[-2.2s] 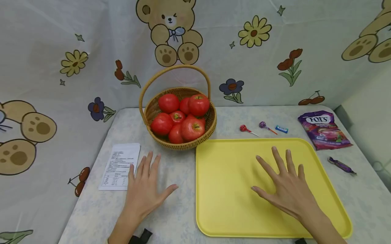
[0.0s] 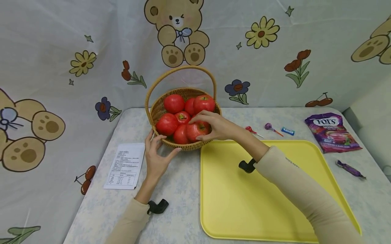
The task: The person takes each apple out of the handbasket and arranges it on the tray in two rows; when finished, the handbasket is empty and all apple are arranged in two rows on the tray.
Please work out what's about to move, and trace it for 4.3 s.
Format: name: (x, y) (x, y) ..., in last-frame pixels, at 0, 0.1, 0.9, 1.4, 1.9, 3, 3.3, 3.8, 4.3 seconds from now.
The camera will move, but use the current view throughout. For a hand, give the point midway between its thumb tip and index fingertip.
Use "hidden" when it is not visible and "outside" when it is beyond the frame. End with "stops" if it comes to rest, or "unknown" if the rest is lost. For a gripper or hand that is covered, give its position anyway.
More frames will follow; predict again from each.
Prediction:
red apple: (198, 131) (198, 131) (206, 122) (222, 136) (230, 149) (227, 156) stops
right hand: (196, 132) (196, 131) (205, 124) (221, 139) (228, 153) (224, 158) (223, 157) (224, 154) (221, 122)

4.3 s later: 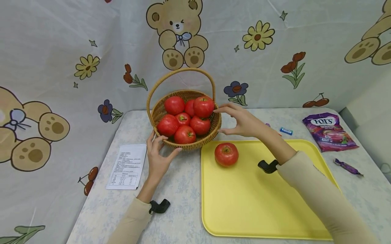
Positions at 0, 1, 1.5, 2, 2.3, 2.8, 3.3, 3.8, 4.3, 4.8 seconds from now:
red apple: (203, 107) (202, 108) (203, 109) (202, 110) (203, 110) (206, 109) (221, 111) (244, 131) (255, 147) (253, 152)
right hand: (220, 122) (200, 110) (201, 110) (201, 112) (201, 112) (205, 112) (222, 117) (246, 138) (256, 153) (254, 158)

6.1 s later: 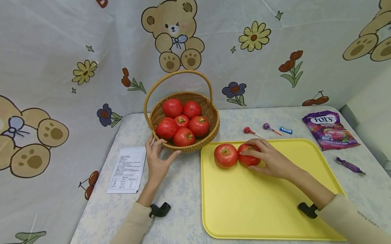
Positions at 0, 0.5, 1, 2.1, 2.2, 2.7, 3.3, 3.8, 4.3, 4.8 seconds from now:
red apple: (199, 126) (199, 126) (199, 126) (196, 125) (196, 126) (197, 128) (197, 127) (195, 122) (201, 117) (236, 121)
right hand: (249, 162) (244, 146) (215, 128) (193, 130) (194, 131) (197, 131) (197, 131) (195, 125) (202, 119) (239, 125)

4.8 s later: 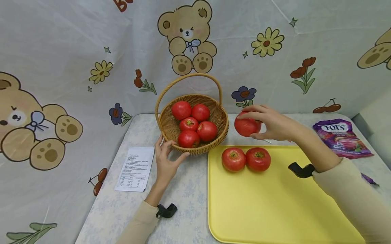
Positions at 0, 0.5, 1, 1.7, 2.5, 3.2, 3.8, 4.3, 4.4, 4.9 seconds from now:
red apple: (247, 125) (283, 146) (285, 158) (285, 161) (286, 160) (283, 158) stops
right hand: (249, 129) (283, 151) (286, 162) (283, 165) (281, 158) (225, 130) (194, 143) (188, 144) stops

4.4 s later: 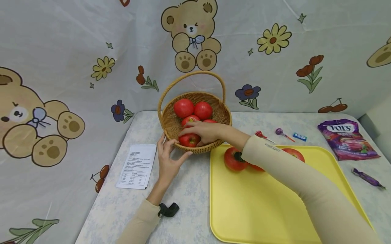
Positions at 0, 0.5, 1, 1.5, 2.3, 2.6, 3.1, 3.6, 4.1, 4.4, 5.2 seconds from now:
red apple: (189, 139) (190, 139) (195, 131) (212, 126) (270, 126) (298, 134) (323, 153) (320, 162) stops
right hand: (190, 143) (191, 143) (195, 133) (211, 124) (273, 129) (300, 137) (327, 156) (324, 163) (322, 161) (322, 160) (262, 128)

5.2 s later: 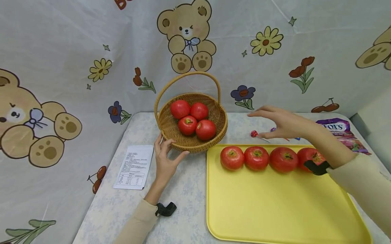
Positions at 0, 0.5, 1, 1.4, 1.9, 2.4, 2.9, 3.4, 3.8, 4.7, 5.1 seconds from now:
red apple: (188, 125) (188, 125) (188, 125) (186, 125) (187, 128) (186, 132) (185, 133) (183, 133) (190, 124) (232, 151) (242, 170)
right hand: (256, 128) (208, 125) (191, 126) (187, 128) (188, 131) (187, 136) (186, 136) (184, 136) (191, 126) (235, 154) (244, 175)

